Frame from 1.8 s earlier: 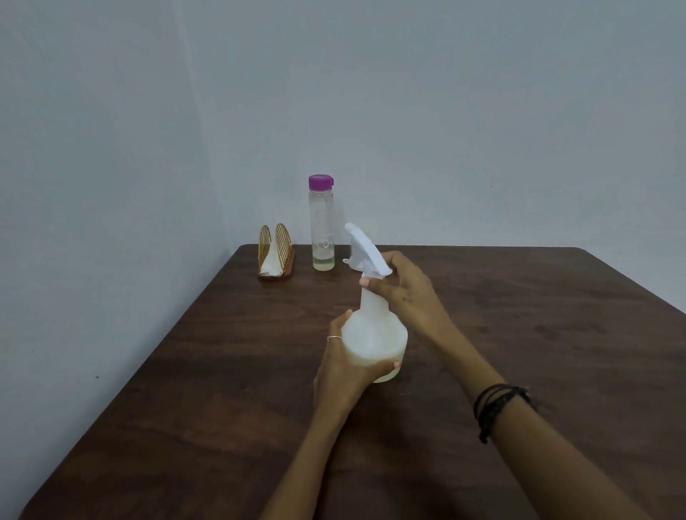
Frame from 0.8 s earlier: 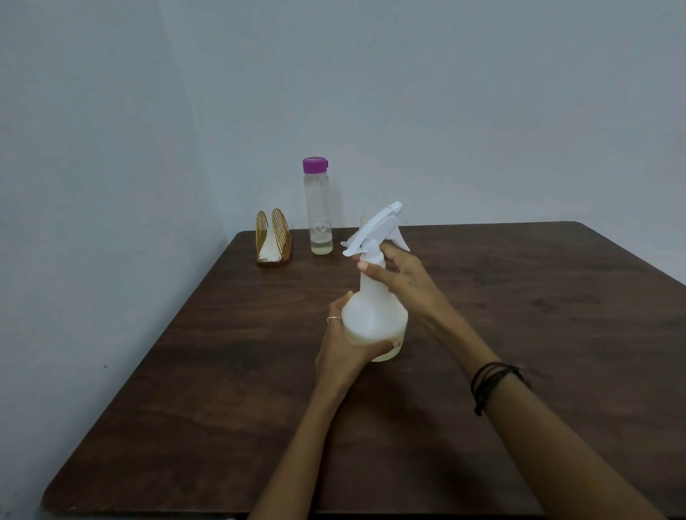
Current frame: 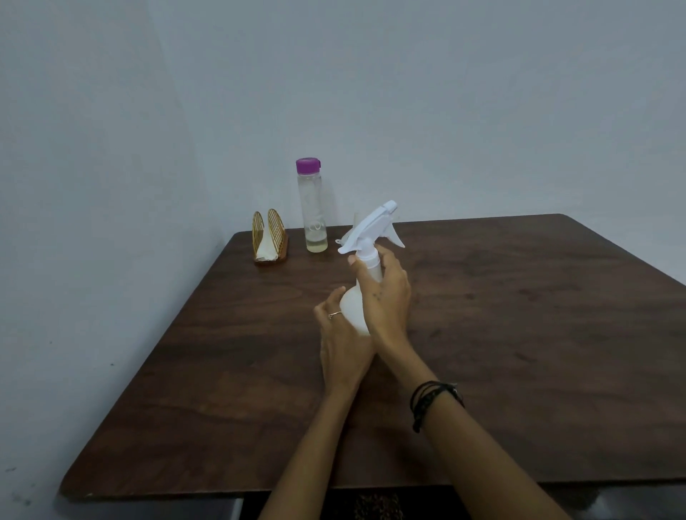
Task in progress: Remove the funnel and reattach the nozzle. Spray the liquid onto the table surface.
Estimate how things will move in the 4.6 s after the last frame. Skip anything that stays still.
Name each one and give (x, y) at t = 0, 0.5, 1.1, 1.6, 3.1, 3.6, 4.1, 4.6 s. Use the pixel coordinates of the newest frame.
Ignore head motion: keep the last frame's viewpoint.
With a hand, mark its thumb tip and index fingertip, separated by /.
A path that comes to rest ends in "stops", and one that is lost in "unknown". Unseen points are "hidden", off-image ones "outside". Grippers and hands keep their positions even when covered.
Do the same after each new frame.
translucent spray bottle: (362, 303) (388, 307) (384, 324) (380, 320) (434, 369) (447, 401) (499, 384) (610, 444)
white trigger spray nozzle: (370, 232) (398, 234) (378, 252) (375, 247) (391, 258) (364, 303) (425, 273) (506, 308)
left hand: (391, 319)/(343, 286) (366, 321)/(363, 298) (404, 340)/(368, 286) (401, 329)/(373, 295) (354, 348)/(323, 320) (336, 362)/(277, 332) (357, 367)/(308, 322) (484, 377)/(433, 332)
right hand: (354, 256)/(363, 250) (382, 266)/(396, 257) (357, 284)/(351, 267) (359, 265)/(361, 277) (363, 254)/(362, 281) (341, 307)/(367, 339) (399, 279)/(409, 310) (483, 313)/(488, 343)

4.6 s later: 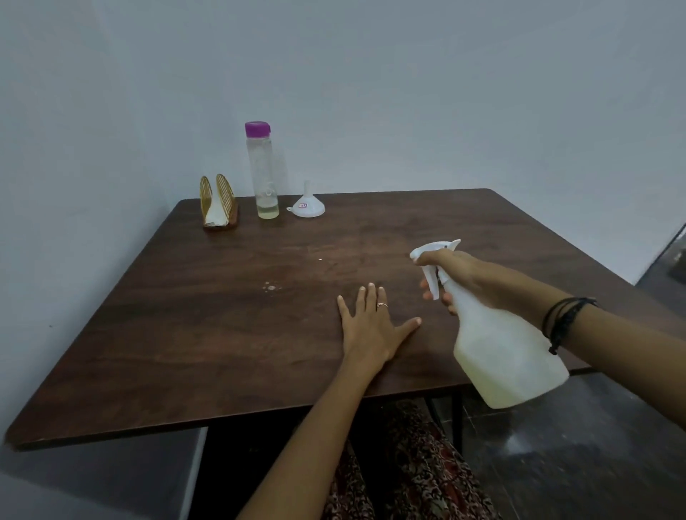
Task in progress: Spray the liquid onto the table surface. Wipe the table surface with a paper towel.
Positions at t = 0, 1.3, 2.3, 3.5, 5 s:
translucent spray bottle: (504, 350) (405, 259) (363, 209) (356, 179) (352, 182)
white trigger spray nozzle: (434, 253) (394, 189) (361, 148) (354, 133) (352, 133)
left hand: (417, 315)/(376, 283) (420, 313)/(367, 257) (378, 227)/(348, 202) (358, 202)/(338, 177) (209, 235)/(202, 222)
right hand: (416, 258)/(420, 284) (369, 213)/(355, 211) (355, 218)/(366, 197) (347, 190)/(359, 172) (207, 212)/(214, 218)

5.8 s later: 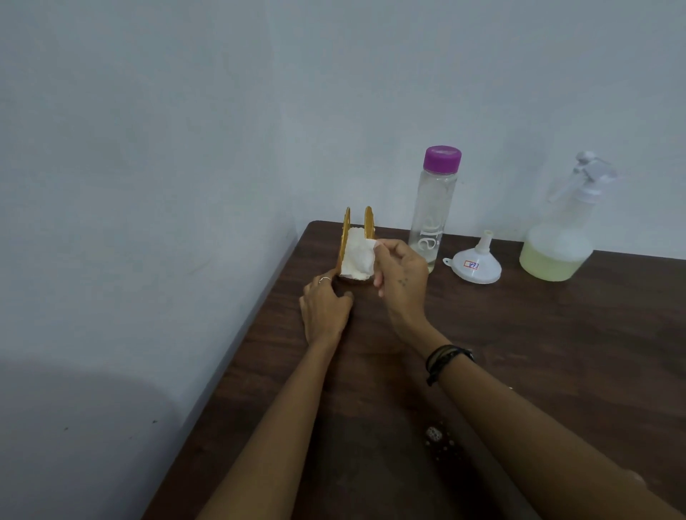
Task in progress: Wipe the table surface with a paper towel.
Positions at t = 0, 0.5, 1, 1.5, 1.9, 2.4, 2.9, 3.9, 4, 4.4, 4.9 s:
white paper towel: (360, 255) (408, 346) (385, 422) (361, 315) (317, 321) (469, 368) (389, 342) (508, 347) (521, 347) (604, 357) outside
left hand: (346, 290)/(333, 265) (319, 376)/(309, 342) (305, 416)/(296, 373) (284, 405)/(297, 392) (297, 422)/(282, 359) (316, 445)/(310, 373) (325, 418)/(300, 367) outside/(503, 507) outside/(528, 516) outside outside
right hand: (379, 244)/(370, 249) (398, 325)/(389, 328) (373, 350)/(409, 332) (317, 325)/(359, 304) (291, 344)/(315, 315) (416, 375)/(460, 350) (338, 353)/(379, 325) (464, 356)/(486, 325) (479, 356)/(499, 325) (560, 364)/(579, 334) (680, 383)/outside

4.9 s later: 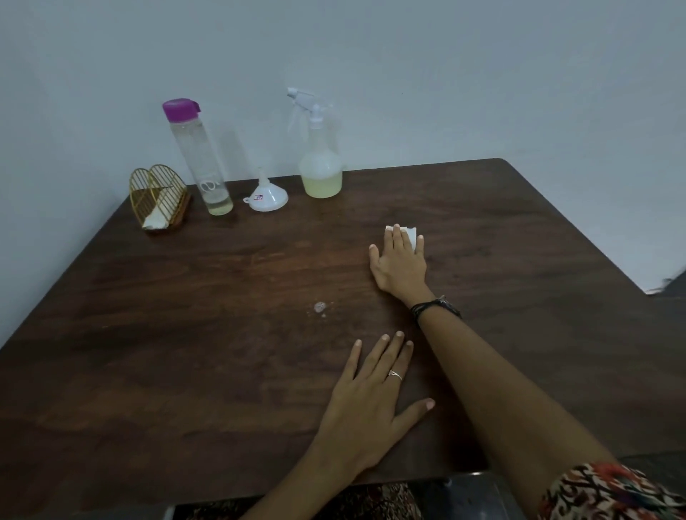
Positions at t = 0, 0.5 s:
white paper towel: (404, 238) (456, 245)
right hand: (374, 246)/(392, 225) (424, 251)/(443, 231)

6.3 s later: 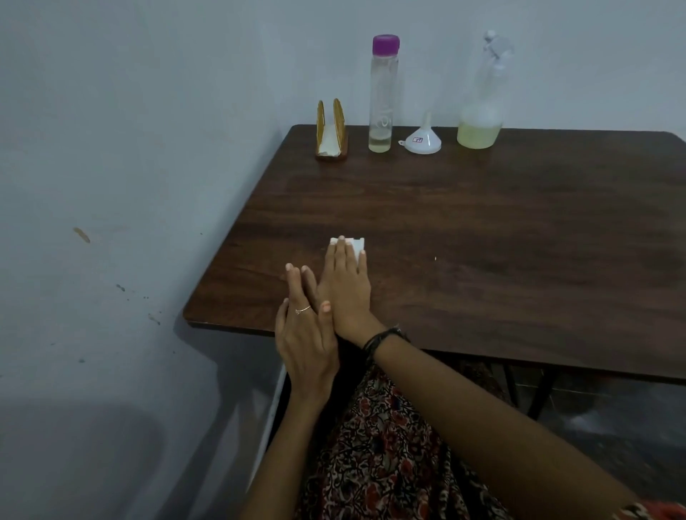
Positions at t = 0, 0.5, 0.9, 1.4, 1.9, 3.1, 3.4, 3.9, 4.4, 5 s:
white paper towel: (349, 249) (412, 251) (465, 252) (532, 254) (469, 273) outside (613, 254) (674, 248) (600, 225) (580, 189)

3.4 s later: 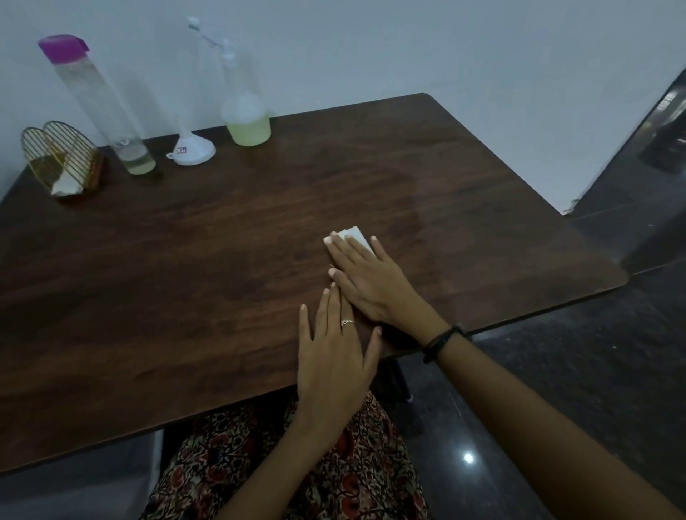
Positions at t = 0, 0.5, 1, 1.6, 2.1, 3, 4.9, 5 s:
white paper towel: (350, 241) (412, 214) (355, 207) (345, 171) (421, 154) (507, 174) (548, 215) (544, 227)
left hand: (372, 325)/(338, 297) (375, 327)/(346, 296) (414, 313)/(379, 288) (417, 312)/(382, 287) (417, 308)/(382, 291) (417, 310)/(381, 295) (408, 303)/(388, 287) (409, 302)/(389, 286)
right hand: (339, 270)/(329, 234) (390, 232)/(395, 204) (334, 228)/(337, 200) (323, 185)/(330, 165) (395, 161)/(409, 147) (482, 176)/(510, 167) (517, 225)/(548, 210) (497, 231)/(529, 214)

